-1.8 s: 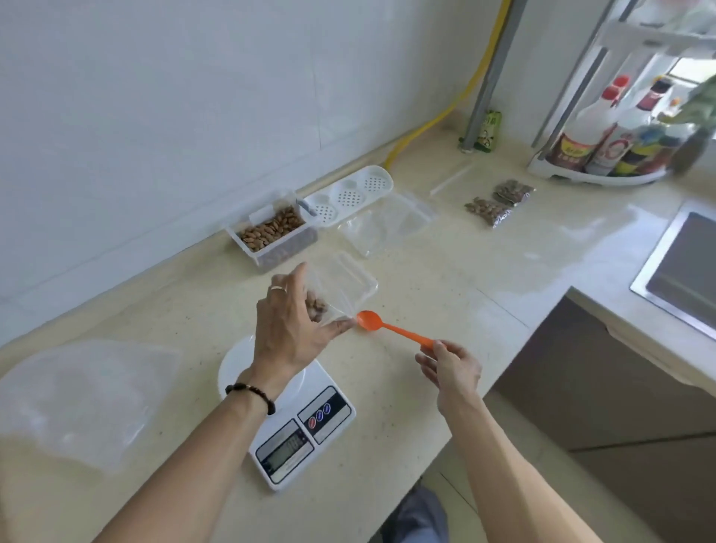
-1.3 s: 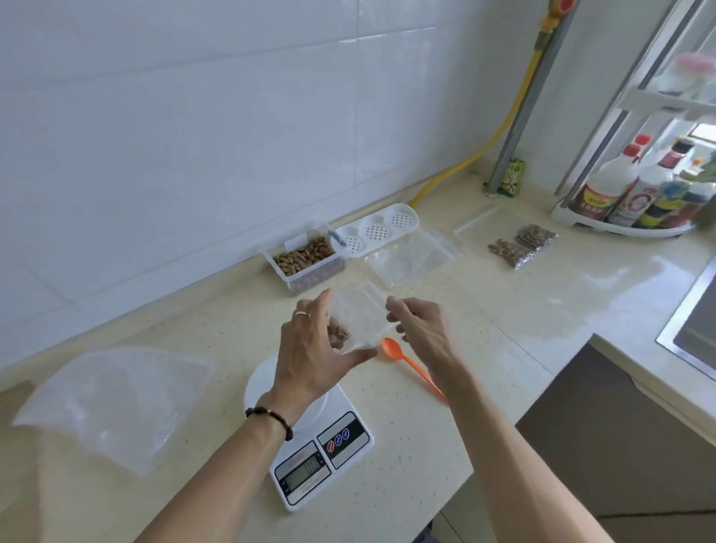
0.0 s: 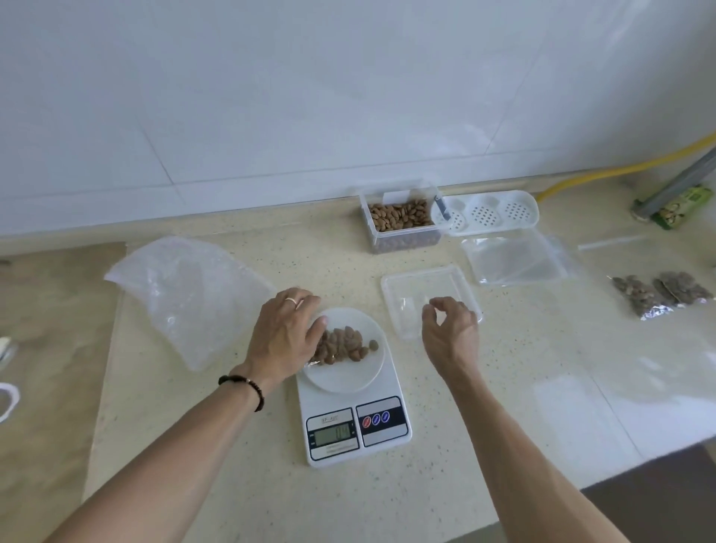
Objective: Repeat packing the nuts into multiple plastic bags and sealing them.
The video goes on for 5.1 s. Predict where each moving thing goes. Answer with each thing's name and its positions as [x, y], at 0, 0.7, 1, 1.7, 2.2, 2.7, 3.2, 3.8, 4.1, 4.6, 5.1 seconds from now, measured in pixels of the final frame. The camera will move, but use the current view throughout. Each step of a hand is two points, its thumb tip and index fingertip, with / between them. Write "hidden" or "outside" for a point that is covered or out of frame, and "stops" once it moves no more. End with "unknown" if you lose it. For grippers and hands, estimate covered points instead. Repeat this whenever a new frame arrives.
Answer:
clear zip bag for nuts: [364, 339] [339, 342] [339, 342] [387, 329] [373, 315] [388, 275] [397, 275] [419, 278] [443, 279] [588, 240] [640, 248]
left hand: [322, 315]/[314, 305] [298, 389]/[276, 343] [305, 389]/[286, 342] [402, 314]/[392, 285] [407, 262]/[394, 270] [395, 205]/[385, 227] [406, 203]/[406, 228] [449, 208]/[441, 235] [481, 212]/[478, 234] [601, 191]/[608, 199] [608, 213]/[606, 223]
right hand: [429, 305]/[429, 301] [371, 344]/[383, 310] [381, 341]/[392, 309] [447, 342]/[457, 335] [426, 319]/[426, 306] [448, 254]/[440, 270] [455, 239]/[452, 253] [452, 222]/[455, 237] [491, 226]/[494, 238] [624, 218]/[615, 218] [665, 282]/[687, 283]

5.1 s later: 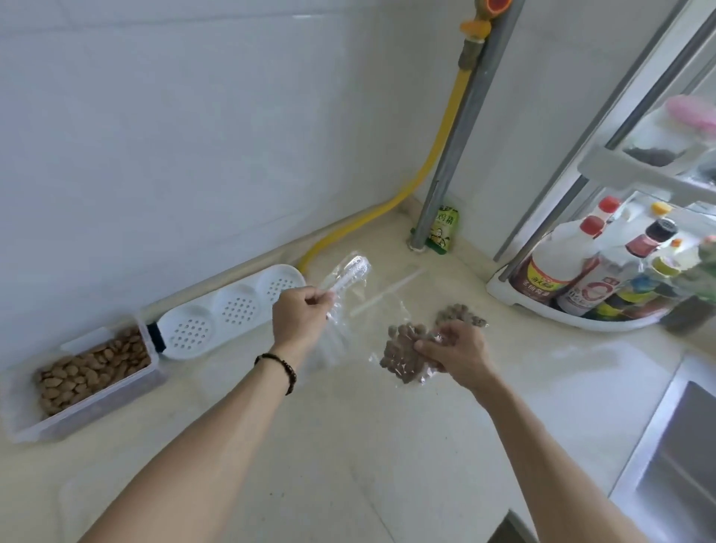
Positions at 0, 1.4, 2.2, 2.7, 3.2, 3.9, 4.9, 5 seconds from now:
clear zip bag for nuts: [380, 320] [411, 337] stops
clear zip bag for nuts: hidden [291, 357] [268, 365] outside outside outside stops
left hand: [333, 294]/[333, 306] [279, 384]/[251, 338] [209, 360]/[219, 329] outside outside outside outside outside
right hand: [414, 351]/[433, 346] [313, 349]/[328, 317] [310, 311]/[302, 314] [74, 508]/[48, 524] outside outside outside outside

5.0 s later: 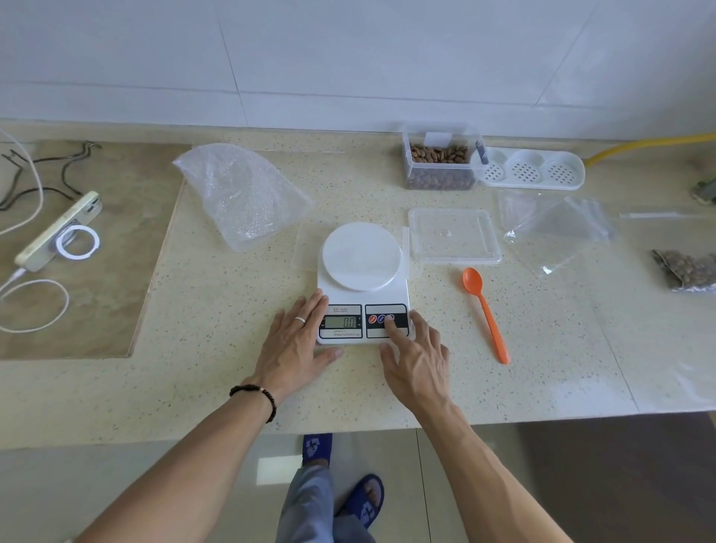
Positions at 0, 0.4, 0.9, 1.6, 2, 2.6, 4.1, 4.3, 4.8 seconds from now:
orange plastic spoon: [487, 312] [487, 312] [477, 312] [429, 220] [456, 159] [471, 134] [465, 162] [472, 160] [483, 125]
clear zip bag for nuts: [355, 251] [355, 251] [355, 251] [370, 257] [394, 216] [400, 190] [378, 168] [382, 162] [413, 154]
left hand: [342, 346]/[321, 292] [375, 340]/[357, 279] [422, 287]/[411, 244] [385, 208]/[377, 202] [403, 171]/[408, 180] [383, 160]/[380, 165] [410, 170]/[391, 127] [416, 165]/[397, 119] [426, 158]/[414, 122]
right hand: [384, 342]/[388, 314] [420, 330]/[438, 304] [489, 330]/[483, 328] [417, 239]/[417, 249] [440, 192]/[434, 195] [454, 167]/[451, 161] [490, 155]/[488, 153] [502, 156]/[502, 154] [521, 115]/[519, 109]

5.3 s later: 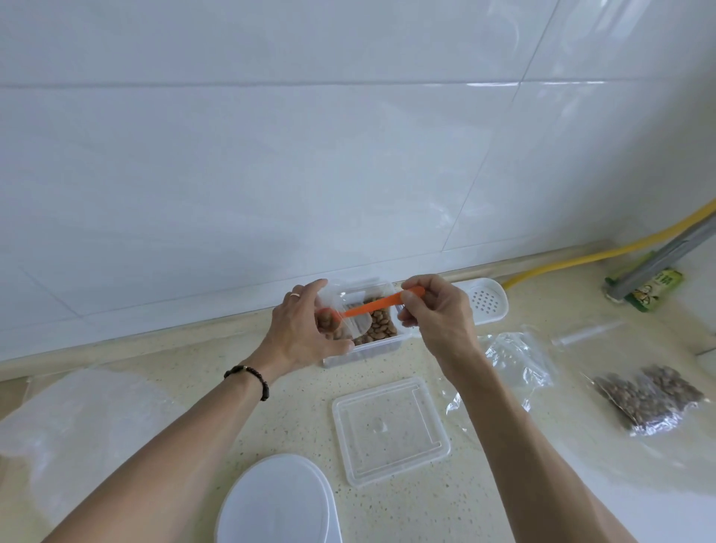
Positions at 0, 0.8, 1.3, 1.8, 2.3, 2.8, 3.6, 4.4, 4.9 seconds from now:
orange plastic spoon: [371, 306] [405, 310] [381, 321] [402, 299] [390, 291] [392, 322] [381, 301] [388, 323] [401, 320]
clear zip bag for nuts: [333, 321] [308, 324] [300, 332] [327, 320] [333, 317] [312, 329] [325, 323] [311, 328] [314, 325]
left hand: [354, 344]/[326, 281] [325, 346]/[293, 286] [318, 354]/[290, 292] [341, 339]/[312, 286] [350, 332]/[314, 278] [328, 347]/[292, 294] [339, 334]/[304, 286] [323, 343]/[293, 294] [327, 339]/[297, 289]
right hand: [408, 297]/[402, 291] [431, 303]/[424, 298] [407, 325]/[407, 321] [438, 305]/[438, 300] [425, 289]/[420, 285] [412, 319]/[408, 317] [416, 296]/[413, 294] [412, 320]/[404, 319] [433, 323]/[429, 316]

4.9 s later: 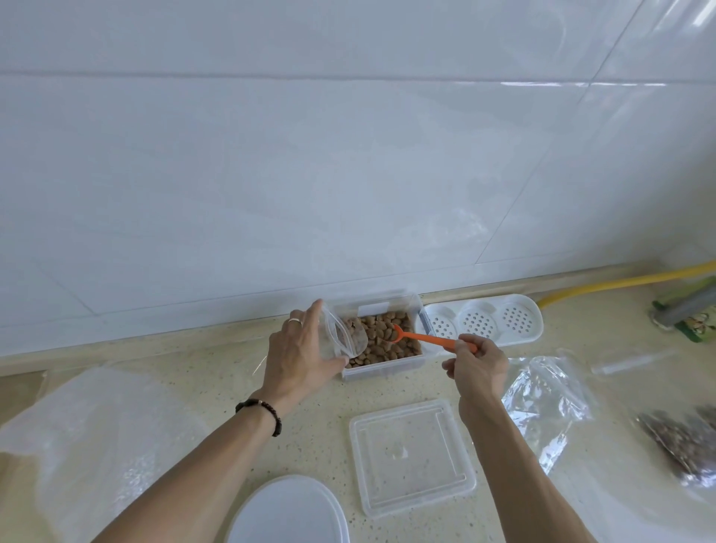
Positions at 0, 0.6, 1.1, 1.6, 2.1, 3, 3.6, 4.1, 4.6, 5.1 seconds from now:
orange plastic spoon: [428, 338] [390, 323] [461, 343] outside outside stops
clear zip bag for nuts: [335, 337] [352, 333] [365, 343] [363, 490] outside [326, 527] [296, 533] [296, 533] [296, 533] [346, 505]
left hand: [348, 354]/[319, 299] [361, 342]/[336, 290] [376, 371]/[338, 303] outside/[369, 444] outside/[386, 500] [285, 503]/[287, 510] outside/[247, 481] outside/[203, 540] outside/[227, 524] [347, 491]/[344, 437]
right hand: [464, 344]/[460, 336] [427, 318]/[419, 318] [516, 377]/[515, 373] outside outside [404, 530]/[396, 515] outside/[375, 486] outside/[345, 520] outside/[362, 507] outside

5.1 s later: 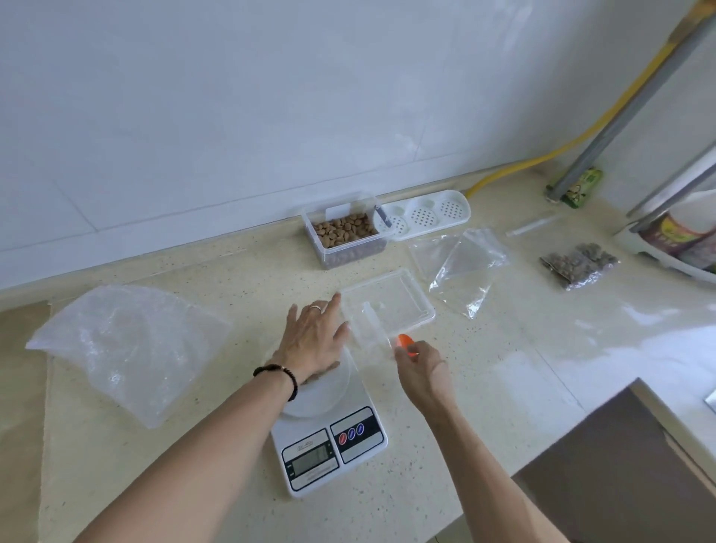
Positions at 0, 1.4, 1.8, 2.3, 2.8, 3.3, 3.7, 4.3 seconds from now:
clear zip bag for nuts: [346, 341] [327, 325] [315, 312] [329, 304] [376, 293] [487, 233] [571, 234] [570, 241]
left hand: [345, 319]/[335, 292] [318, 252]/[306, 279] [308, 240]/[313, 270] [325, 244]/[327, 270] [381, 232]/[382, 248] [486, 175]/[493, 182] [554, 205]/[545, 215] [559, 220]/[546, 220]
right hand: [400, 345]/[401, 353] [373, 257]/[368, 282] [349, 263]/[350, 281] [345, 259]/[347, 272] [413, 233]/[416, 257] [508, 259]/[509, 257] [600, 245]/[616, 240] [603, 247]/[615, 249]

